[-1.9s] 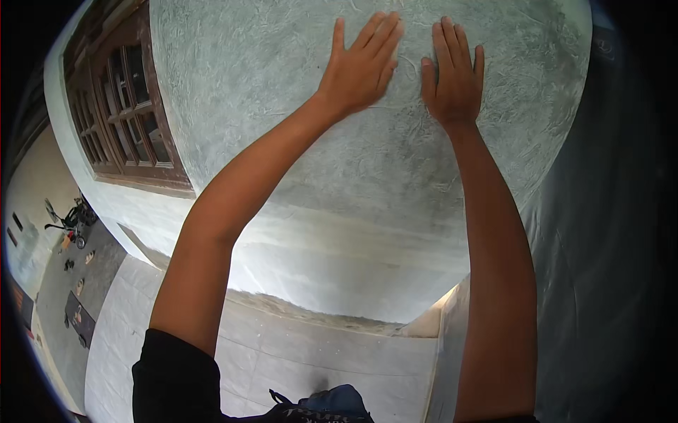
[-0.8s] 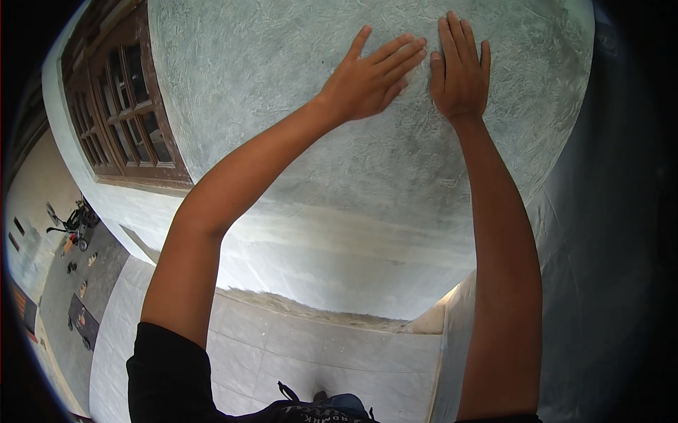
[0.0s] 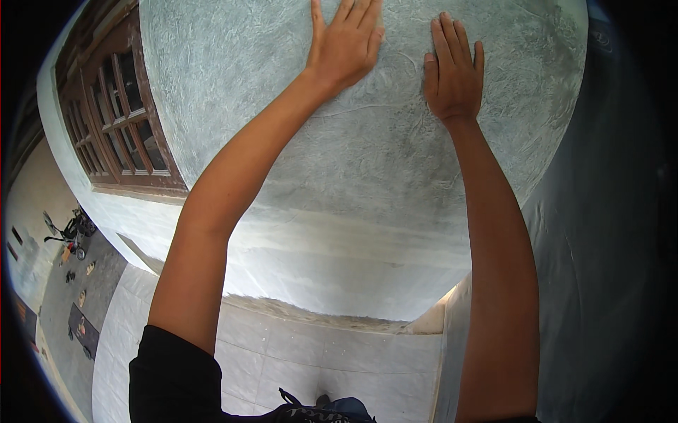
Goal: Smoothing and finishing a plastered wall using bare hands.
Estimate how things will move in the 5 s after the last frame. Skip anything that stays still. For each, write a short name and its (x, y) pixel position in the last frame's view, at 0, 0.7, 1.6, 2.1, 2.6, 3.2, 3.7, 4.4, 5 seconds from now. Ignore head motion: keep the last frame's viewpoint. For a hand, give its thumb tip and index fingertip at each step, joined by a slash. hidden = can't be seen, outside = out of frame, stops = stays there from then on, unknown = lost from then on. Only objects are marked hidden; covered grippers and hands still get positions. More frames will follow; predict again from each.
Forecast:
small pale sandpaper piece: (378, 23) hidden (388, 20) (389, 21) (389, 22) (407, 47) (393, 32) (403, 45) (411, 56)
left hand: (378, 30)/outside (401, 68)/(410, 36) (395, 38)/(402, 5) (409, 80)/(422, 46) (398, 44)/(404, 10) (407, 52)/(414, 20) (398, 40)/(395, 4) (412, 85)/(425, 53) (409, 61)/(418, 26)

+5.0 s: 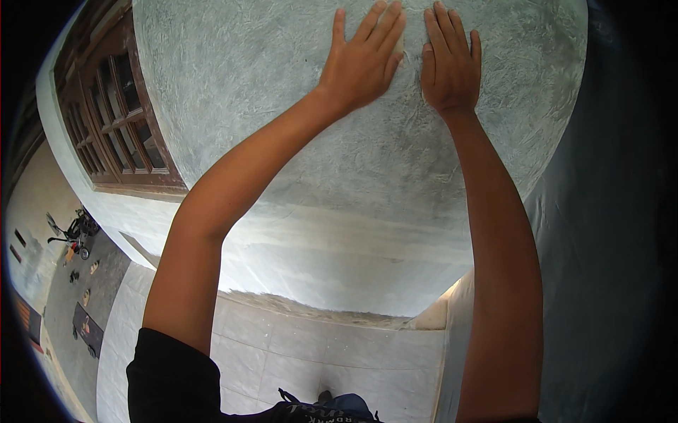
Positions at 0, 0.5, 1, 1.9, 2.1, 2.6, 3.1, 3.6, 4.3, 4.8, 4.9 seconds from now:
small pale sandpaper piece: (400, 47) (399, 60) (392, 43) (401, 53) (404, 56) (397, 21) (404, 69) (390, 20) (403, 55) (397, 31) (396, 30)
left hand: (399, 52)/(407, 16) (397, 64)/(408, 30) (387, 55)/(396, 22) (390, 27)/outside (401, 60)/(406, 24) (397, 33)/outside (405, 66)/(411, 29) (394, 40)/(392, 6) (402, 55)/(399, 17) (403, 61)/(404, 26) unknown

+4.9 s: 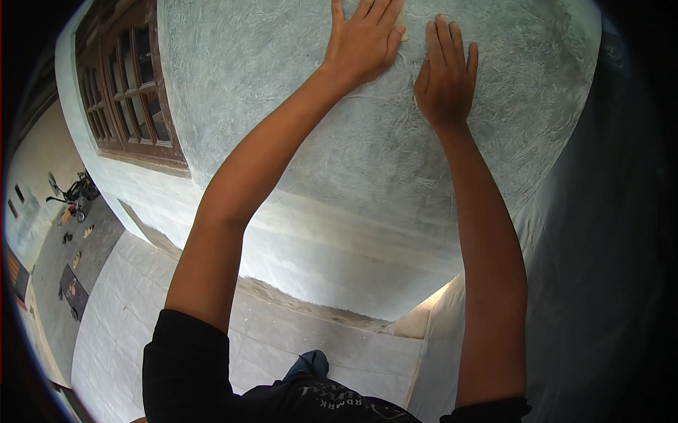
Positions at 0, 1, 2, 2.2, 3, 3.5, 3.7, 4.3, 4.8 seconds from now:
small pale sandpaper piece: (405, 36) (402, 25) (408, 29) (409, 67) (401, 35) (410, 62) (398, 25) (401, 38) (414, 55)

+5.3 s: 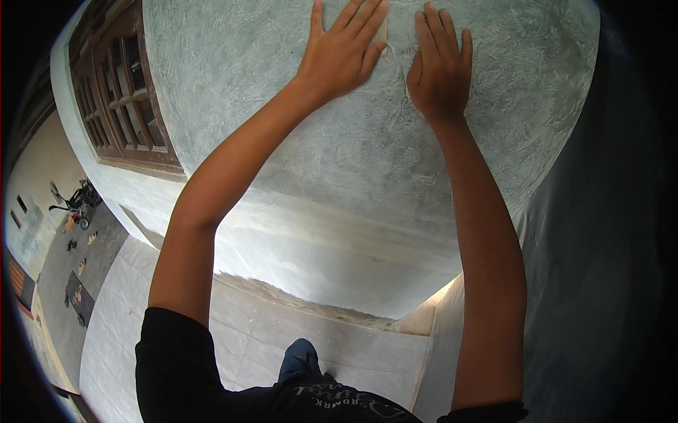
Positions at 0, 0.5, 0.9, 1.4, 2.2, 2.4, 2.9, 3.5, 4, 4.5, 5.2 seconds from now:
small pale sandpaper piece: (381, 33) (403, 68) (398, 78) (381, 22) (401, 64) (404, 45) hidden hidden hidden hidden (436, 18)
left hand: (387, 59)/(398, 24) (393, 61)/(400, 24) (396, 70)/(406, 33) (384, 41)/(385, 5) (401, 68)/(405, 30) (403, 61)/(410, 23) (412, 65)/(418, 29) (410, 46)/(415, 9) (406, 62)/(409, 25) (410, 84)/(420, 49) (415, 58)/(428, 14)

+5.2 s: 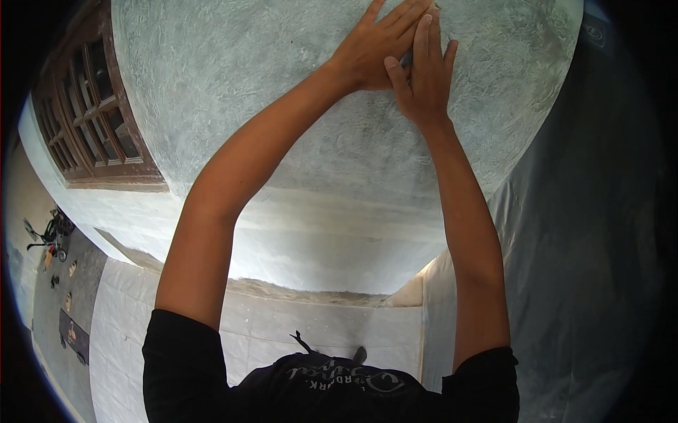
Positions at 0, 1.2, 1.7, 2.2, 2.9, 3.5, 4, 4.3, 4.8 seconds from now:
small pale sandpaper piece: (432, 8) (424, 39) (429, 25) (418, 39) (424, 29) (429, 20) (423, 61) (430, 58) (432, 25)
left hand: (405, 45)/(422, 4) (386, 34)/(401, 3) (387, 35)/(403, 3) (385, 36)/(400, 4) (386, 37)/(402, 4) (388, 40)/(402, 7) (389, 42)/(404, 9) unknown
right hand: (389, 59)/(422, 17) (371, 79)/(415, 40) (375, 80)/(408, 38) (374, 85)/(409, 46) unknown

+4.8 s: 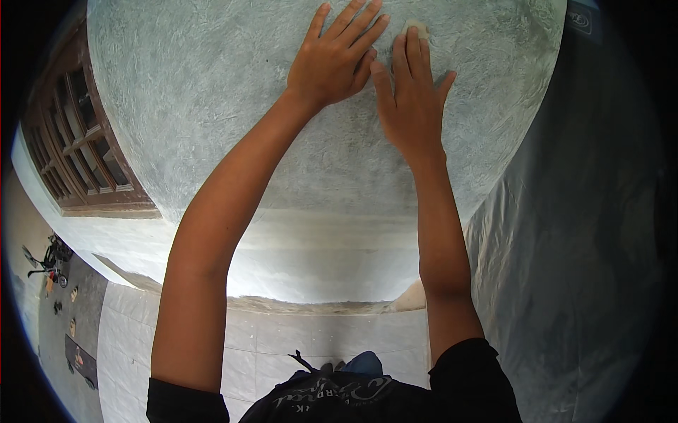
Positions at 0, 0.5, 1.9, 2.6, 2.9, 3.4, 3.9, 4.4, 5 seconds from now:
small pale sandpaper piece: (415, 32) (416, 35) (416, 46) (396, 68) (403, 62) (420, 11) (400, 65) (415, 12) (416, 19)
left hand: (372, 50)/(385, 17) (381, 36)/(398, 2) (378, 40)/(390, 6) stops
right hand: (374, 78)/(402, 50) (381, 71)/(404, 40) (384, 87)/(401, 57) (367, 84)/(389, 54) (371, 92)/(393, 59) (375, 63)/(399, 32) (368, 96)/(391, 64) (373, 69)/(399, 34) (378, 77)/(401, 45)

